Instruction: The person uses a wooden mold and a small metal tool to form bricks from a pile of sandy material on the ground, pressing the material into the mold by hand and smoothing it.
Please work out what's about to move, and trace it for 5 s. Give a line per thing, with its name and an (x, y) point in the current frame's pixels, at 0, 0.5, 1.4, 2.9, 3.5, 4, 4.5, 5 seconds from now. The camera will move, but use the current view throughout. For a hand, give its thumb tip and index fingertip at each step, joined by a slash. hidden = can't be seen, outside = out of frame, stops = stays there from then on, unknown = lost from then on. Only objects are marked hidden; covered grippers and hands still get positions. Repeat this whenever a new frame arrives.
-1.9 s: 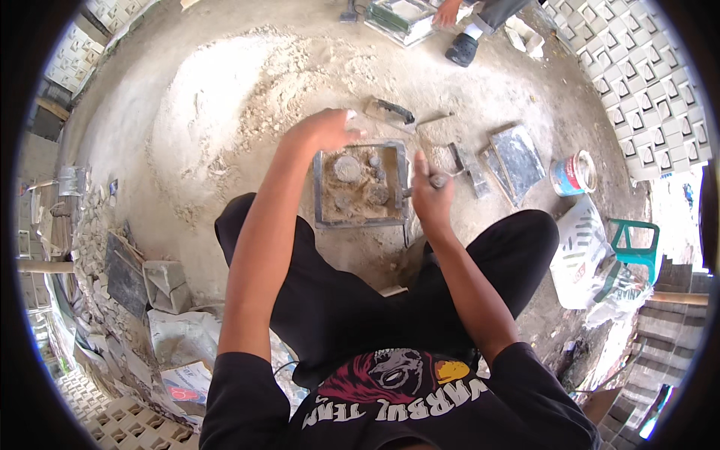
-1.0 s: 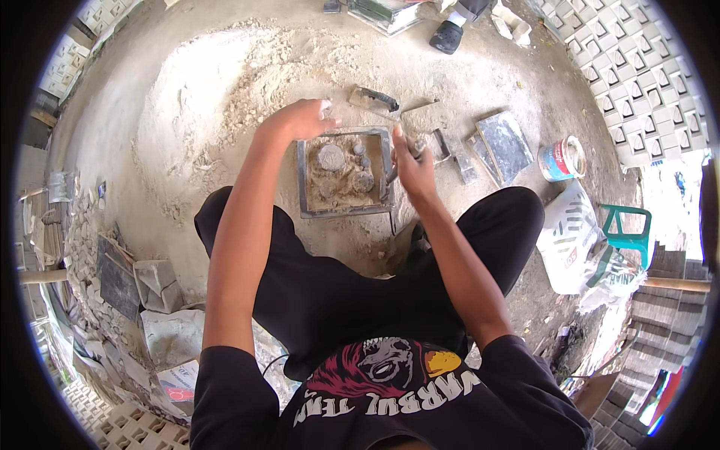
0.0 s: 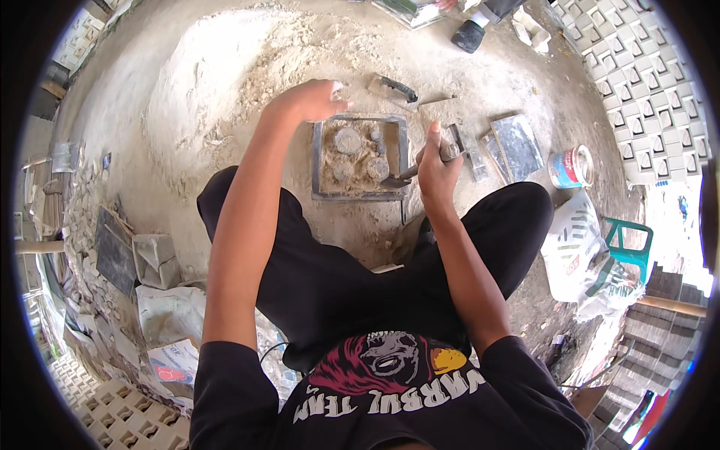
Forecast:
small metal tamping tool: (425, 164) (424, 165) (419, 167) (411, 147) (408, 157) (405, 163) (417, 166) (403, 161)
right hand: (433, 125)/(425, 156) (427, 126)/(421, 162) (401, 139)/(400, 171) (393, 119)/(393, 152) (389, 130)/(390, 164) (384, 139)/(389, 167) (407, 137)/(407, 168) (398, 127)/(390, 157)

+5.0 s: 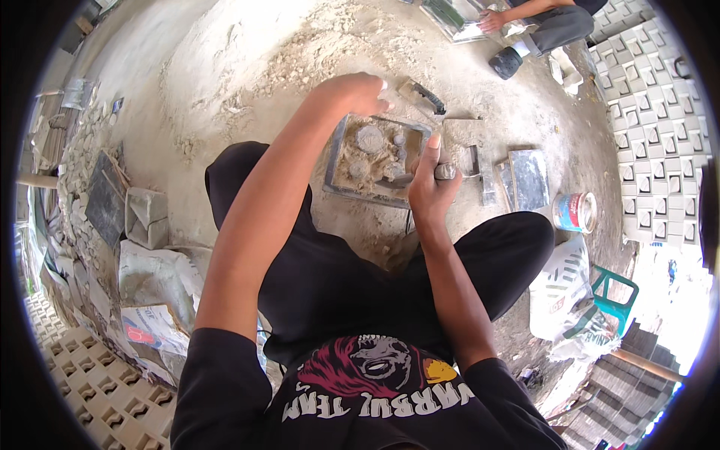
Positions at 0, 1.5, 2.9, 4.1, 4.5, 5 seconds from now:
small metal tamping tool: (428, 174) (373, 158) (363, 135) (359, 155) (375, 150) (398, 163)
left hand: (388, 109)/(378, 88) (347, 98)/(335, 79) (327, 104)/(322, 89) (320, 137)/(317, 126) (320, 134)/(314, 124) (333, 134)/(326, 125)
right hand: (431, 139)/(416, 167) (349, 136)/(349, 161) (339, 124)/(347, 142) (335, 134)/(340, 161) (351, 136)/(360, 161) (373, 144)/(382, 171)

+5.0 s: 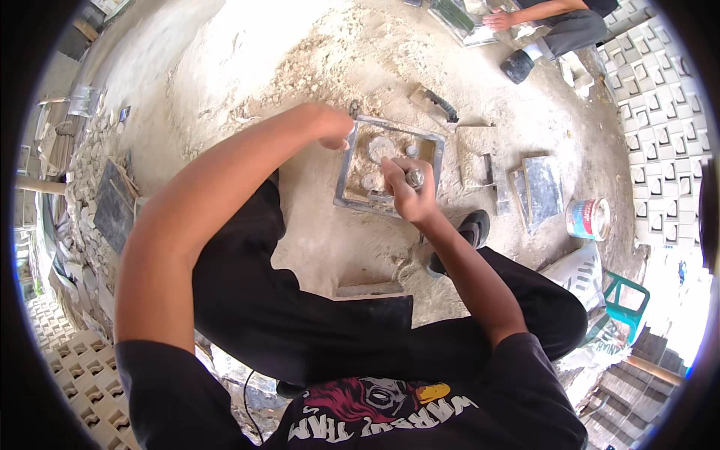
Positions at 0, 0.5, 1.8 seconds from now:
small metal tamping tool: (411, 180) (429, 180) (421, 184)
left hand: (343, 146)/(335, 137) (324, 189)/(322, 177) (323, 193)/(321, 178)
right hand: (384, 160)/(393, 188) (409, 155)/(411, 187) (394, 166)/(400, 199)

